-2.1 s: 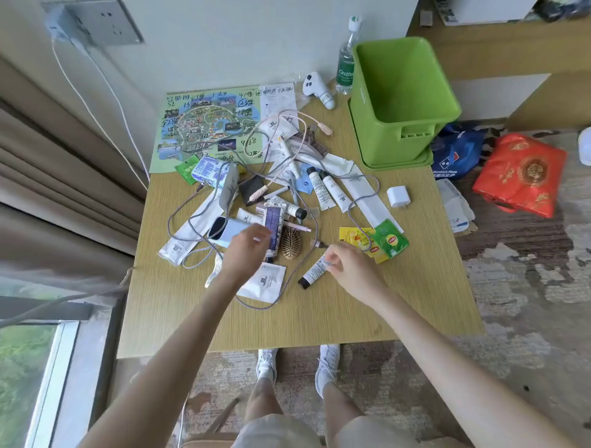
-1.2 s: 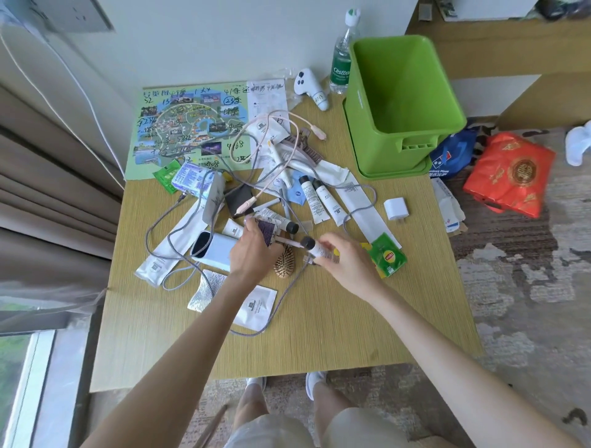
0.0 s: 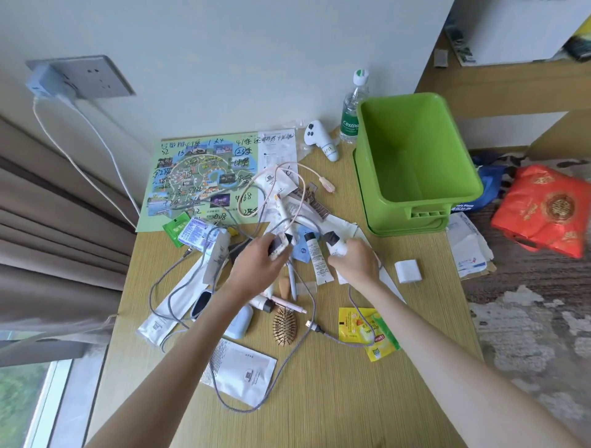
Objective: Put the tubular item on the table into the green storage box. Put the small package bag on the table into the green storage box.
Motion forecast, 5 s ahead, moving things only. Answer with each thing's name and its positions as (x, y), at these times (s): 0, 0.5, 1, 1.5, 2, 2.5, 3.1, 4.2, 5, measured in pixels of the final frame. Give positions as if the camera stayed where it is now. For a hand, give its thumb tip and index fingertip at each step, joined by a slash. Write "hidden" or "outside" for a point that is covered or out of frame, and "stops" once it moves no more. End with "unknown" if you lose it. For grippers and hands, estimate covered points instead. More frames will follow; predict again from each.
white tube with black cap: (337, 245) (384, 213) (437, 132) (398, 187) (399, 209) (407, 211) stops
white tube with black cap: (341, 268) (371, 239) (435, 145) (398, 192) (393, 204) (399, 204) stops
dark purple labelled tube: (278, 245) (304, 230) (311, 230) (309, 164) (342, 122) (436, 105) (414, 178) (396, 189) (396, 189)
white tube with black cap: (318, 258) (319, 261) (320, 263) (325, 182) (355, 146) (415, 142) (396, 203) (393, 175) (393, 175)
green storage box: (414, 162) (414, 162) (414, 162) (414, 162) (414, 162) (404, 167) (400, 171) (412, 168) (412, 168)
left hand: (291, 245)/(276, 256) (314, 246)/(305, 240) (317, 250)/(312, 249) (335, 172)/(322, 167) (369, 131)/(348, 130) (430, 131)/(420, 117) (404, 193)/(405, 165) (310, 240)/(314, 237) (350, 273)/(348, 272)
right hand: (333, 258)/(346, 259) (362, 225)/(370, 234) (415, 141)/(421, 139) (407, 200)/(400, 193) (411, 206)/(396, 191) (450, 171)/(456, 148) (452, 171)/(455, 158) (367, 241)/(349, 230) (366, 293)/(390, 273)

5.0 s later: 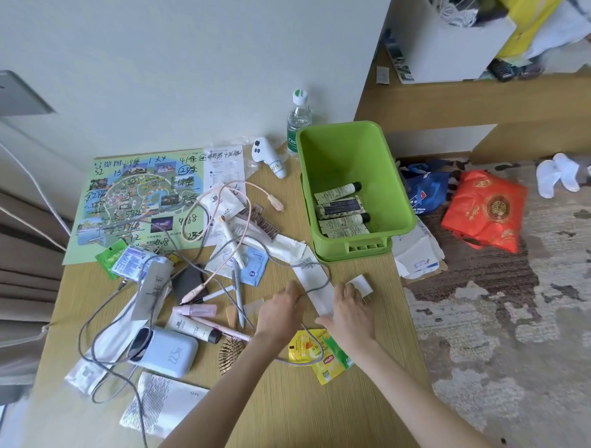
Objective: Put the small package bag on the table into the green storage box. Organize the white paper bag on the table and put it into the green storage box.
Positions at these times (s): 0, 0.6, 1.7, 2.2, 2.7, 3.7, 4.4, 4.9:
yellow and green tea packets: (320, 354) (322, 349) (329, 314) (318, 266) (346, 188) (340, 222) stops
long white paper packet: (316, 282) (316, 282) (316, 282) (316, 282) (316, 282) (316, 282) (317, 282) (319, 254)
long white paper packet: (271, 241) (271, 241) (271, 241) (271, 241) (271, 241) (271, 241) (285, 248) (253, 226)
left hand: (297, 296)/(295, 295) (302, 324)/(304, 313) (323, 307)/(317, 308) (315, 259)/(312, 256) (308, 193)/(299, 188) (285, 257)/(288, 237) (289, 255)/(290, 239) (288, 228)/(280, 229)
right hand: (314, 315)/(337, 293) (327, 351)/(328, 328) (350, 315)/(346, 301) (331, 259)/(342, 243) (359, 175)/(365, 166) (325, 303)/(330, 290) (321, 297)/(324, 294) (329, 282)/(335, 283)

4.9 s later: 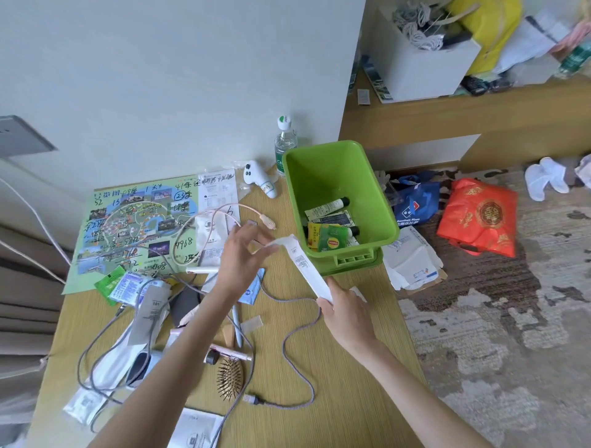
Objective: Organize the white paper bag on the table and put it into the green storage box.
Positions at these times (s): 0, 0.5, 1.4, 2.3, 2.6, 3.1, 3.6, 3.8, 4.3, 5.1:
long white paper packet: (307, 268) (257, 265) (155, 391) (151, 390) (149, 373) (136, 341) (82, 336) (48, 355) outside (80, 273)
long white paper packet: (242, 245) (156, 305) outside outside outside outside outside outside hidden outside
wide white printed paper bag: (196, 430) (196, 430) (196, 430) (194, 409) (179, 378) (157, 373) (84, 368) (56, 371) (13, 354) (95, 319)
long white paper packet: (102, 377) (102, 377) (102, 377) (102, 377) (110, 377) (71, 392) outside outside outside (20, 395)
left hand: (278, 245)/(270, 247) (173, 249)/(163, 260) (45, 376)/(42, 373) (99, 386)/(81, 401) (98, 410)/(83, 412) (60, 426)/(38, 438) outside outside outside outside/(51, 287)
right hand: (321, 295)/(327, 296) (243, 301)/(249, 299) (140, 431)/(160, 405) (167, 427)/(162, 416) (167, 411)/(160, 400) (110, 403)/(111, 375) (20, 390)/(38, 371) outside outside (30, 326)/(60, 314)

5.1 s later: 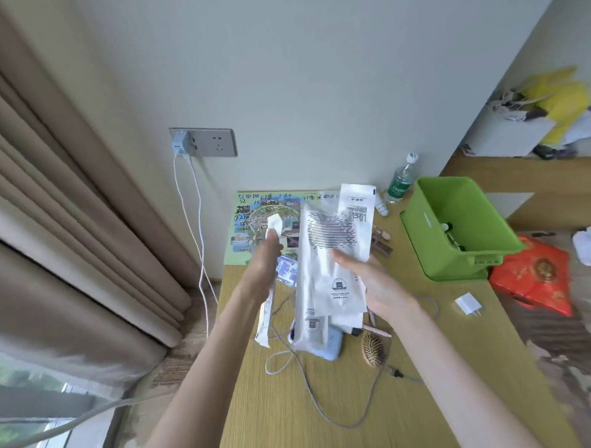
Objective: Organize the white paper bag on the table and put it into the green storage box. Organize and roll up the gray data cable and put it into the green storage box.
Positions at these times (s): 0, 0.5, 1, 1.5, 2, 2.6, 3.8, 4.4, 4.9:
long white paper packet: (356, 222) (457, 202) (495, 201) (488, 225) (460, 233) (462, 219) (464, 228) stops
long white paper packet: (269, 282) (390, 228) (456, 198) (459, 219) (446, 243) (449, 237) hidden hidden hidden
wide white printed paper bag: (335, 261) (426, 229) (482, 191) (477, 207) (433, 230) (437, 224) (442, 229) stops
long white paper packet: (311, 296) (404, 268) (470, 219) (470, 235) (449, 256) (456, 250) stops
gray data cable: (374, 388) (374, 388) (374, 388) (374, 388) (374, 388) (374, 388) (374, 388) (412, 285) (414, 227)
left hand: (272, 229)/(282, 241) (412, 209)/(422, 209) (472, 177)/(474, 175) (436, 199)/(421, 191) (434, 206)/(420, 197) (429, 205)/(421, 198) (369, 280)/(364, 278) (358, 282)/(369, 282) (363, 249)/(361, 249)
right hand: (333, 248)/(338, 247) (426, 220)/(422, 208) (474, 195)/(468, 189) (470, 208)/(477, 207) (448, 233)/(469, 218) (450, 224)/(448, 213) (402, 302)/(404, 295) (389, 297)/(396, 278) (390, 254)/(382, 265)

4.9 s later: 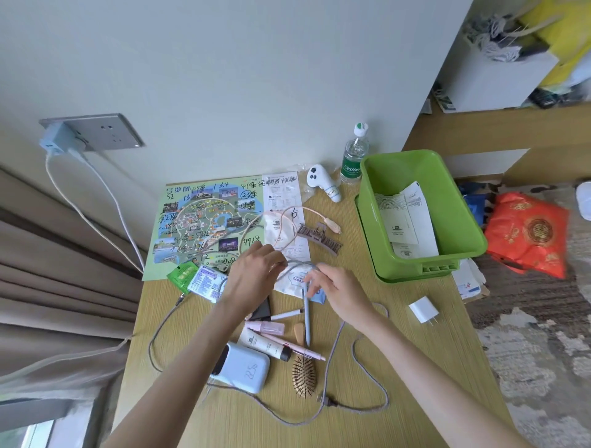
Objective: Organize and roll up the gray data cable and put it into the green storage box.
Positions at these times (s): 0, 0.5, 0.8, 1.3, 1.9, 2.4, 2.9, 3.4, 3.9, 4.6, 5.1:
gray data cable: (300, 266) (337, 256) (327, 262) (325, 245) (346, 126) outside outside outside (420, 68) (486, 57) (468, 92)
pink cable: (282, 229) (282, 229) (282, 229) (282, 229) (272, 256) (274, 219) (276, 246) (285, 227) (295, 239) (324, 238) (314, 104)
left hand: (282, 265)/(280, 265) (272, 262)/(271, 263) (272, 262)/(272, 265) (284, 272)/(281, 254) (275, 177)/(279, 214) (276, 187)/(276, 190) (264, 137)/(270, 160) (318, 29)/(318, 70) (343, 159)/(336, 170) (306, 213)/(297, 222) (284, 107)/(293, 138)
right hand: (315, 269)/(306, 283) (342, 266)/(343, 277) (336, 295)/(344, 299) (328, 248)/(327, 264) (367, 129)/(350, 155) outside outside (394, 11)/(374, 29) (426, 18)/(412, 56) outside/(513, 15) (519, 38)/(496, 64)

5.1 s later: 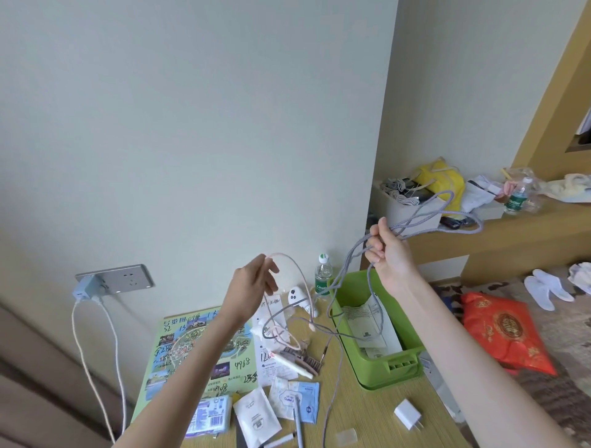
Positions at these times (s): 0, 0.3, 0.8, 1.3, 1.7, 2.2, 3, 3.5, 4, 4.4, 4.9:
gray data cable: (371, 240) (368, 245) (386, 252) (367, 241) (350, 218) (325, 215) (221, 299) (208, 328) (210, 304) (204, 284) (202, 271)
pink cable: (282, 268) (261, 253) (220, 271) (235, 291) (273, 383) stops
left hand: (267, 259)/(274, 275) (240, 240)/(253, 254) (187, 264)/(199, 258) (219, 265)/(231, 262) (272, 276)/(281, 278) (285, 282)/(282, 303) (224, 286)/(222, 300) (216, 290)/(225, 300) (200, 282)/(204, 275) (195, 289)/(192, 291) (162, 225)/(175, 239)
right hand: (380, 220)/(373, 232) (378, 226)/(370, 236) (396, 231)/(390, 245) (377, 223)/(372, 236) (362, 198)/(358, 206) (342, 200)/(336, 202) (230, 344)/(224, 331) (202, 336)/(211, 350) (207, 303)/(210, 315) (205, 265)/(203, 279) (230, 250)/(225, 248)

